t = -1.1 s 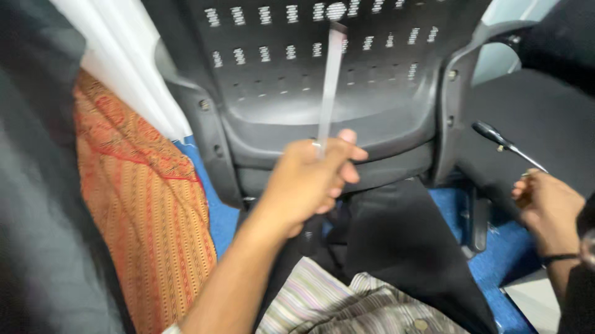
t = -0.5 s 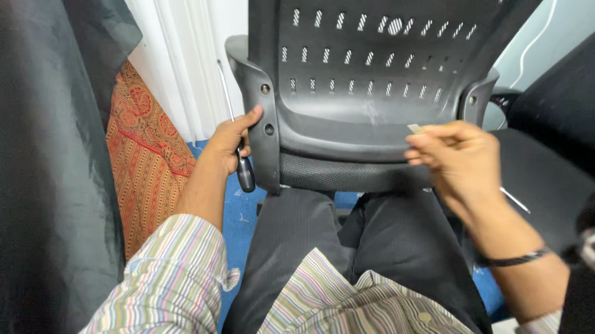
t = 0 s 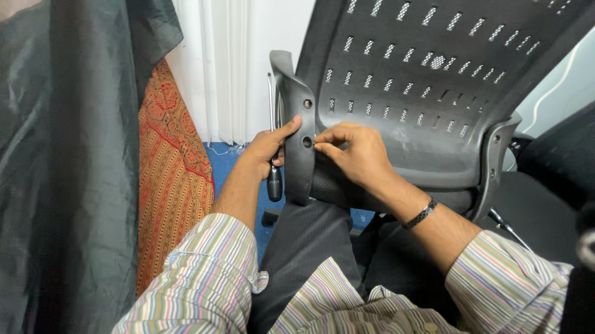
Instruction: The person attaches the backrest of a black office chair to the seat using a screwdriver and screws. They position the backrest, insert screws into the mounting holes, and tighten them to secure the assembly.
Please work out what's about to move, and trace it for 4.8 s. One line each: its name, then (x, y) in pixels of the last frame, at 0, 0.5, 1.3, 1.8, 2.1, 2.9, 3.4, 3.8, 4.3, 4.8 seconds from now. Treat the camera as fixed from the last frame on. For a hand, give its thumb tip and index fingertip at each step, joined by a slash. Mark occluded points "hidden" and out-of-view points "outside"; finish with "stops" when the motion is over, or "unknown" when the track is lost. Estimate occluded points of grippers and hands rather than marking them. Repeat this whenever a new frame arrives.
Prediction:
long flathead screwdriver with black handle: (273, 144) (274, 146) (276, 145) (276, 144) (276, 143) (274, 157) (382, 162) (405, 164) (430, 159) (414, 209)
small metal screw: (314, 141) (312, 141) (307, 141) (309, 141) (310, 141) (314, 150) (314, 150) (314, 150) (314, 150) (372, 167)
black office chair with perforated backrest: (407, 135) (407, 135) (407, 135) (407, 135) (407, 135) (407, 135) (382, 132) (398, 139) (405, 137) (409, 137)
left hand: (297, 119)/(285, 139) (299, 121)/(291, 140) (300, 120)/(290, 140) (300, 120)/(292, 143) (300, 120)/(292, 142) (256, 132)/(287, 138) (273, 122)/(285, 124) (291, 129)/(299, 136) (324, 144)/(320, 140) (337, 162)/(323, 145)
right hand: (319, 147)/(317, 140) (309, 143)/(310, 139) (313, 138)/(318, 138) (317, 142)/(316, 142) (313, 135)/(313, 138) (298, 189)/(293, 171) (368, 183)/(377, 188) (389, 174)/(389, 186) (421, 180)/(420, 172) (429, 237)/(428, 206)

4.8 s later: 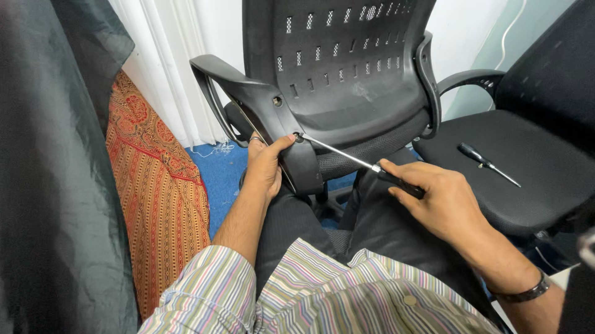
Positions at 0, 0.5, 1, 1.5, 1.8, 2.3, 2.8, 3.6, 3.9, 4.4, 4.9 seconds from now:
long flathead screwdriver with black handle: (370, 166) (369, 156) (365, 154) (367, 149) (371, 152) (369, 156) (366, 156) (368, 158) (366, 154) (359, 160) (355, 162)
small metal screw: (297, 136) (296, 139) (296, 138) (298, 135) (301, 134) (303, 132) (301, 133) (298, 133) (303, 125) stops
black office chair with perforated backrest: (344, 95) (347, 91) (347, 91) (347, 91) (347, 91) (347, 91) (347, 91) (347, 91) (347, 91) (354, 83) (354, 81)
left hand: (291, 137)/(277, 122) (290, 136)/(277, 121) (277, 124)/(280, 123) (279, 110)/(281, 109) (281, 108)/(282, 107) (284, 110)/(282, 108) (283, 113)/(282, 109) (271, 110)/(282, 115) (239, 10)/(200, 10) outside/(266, 29) outside/(270, 26)
right hand: (390, 190)/(382, 161) (406, 180)/(376, 154) (399, 176)/(377, 147) (396, 152)/(386, 151) (407, 174)/(394, 153) (404, 181)/(391, 154) (396, 180)/(379, 156) (405, 181)/(396, 155) (388, 189)/(377, 158) (386, 189)/(373, 160) (383, 185)/(373, 164)

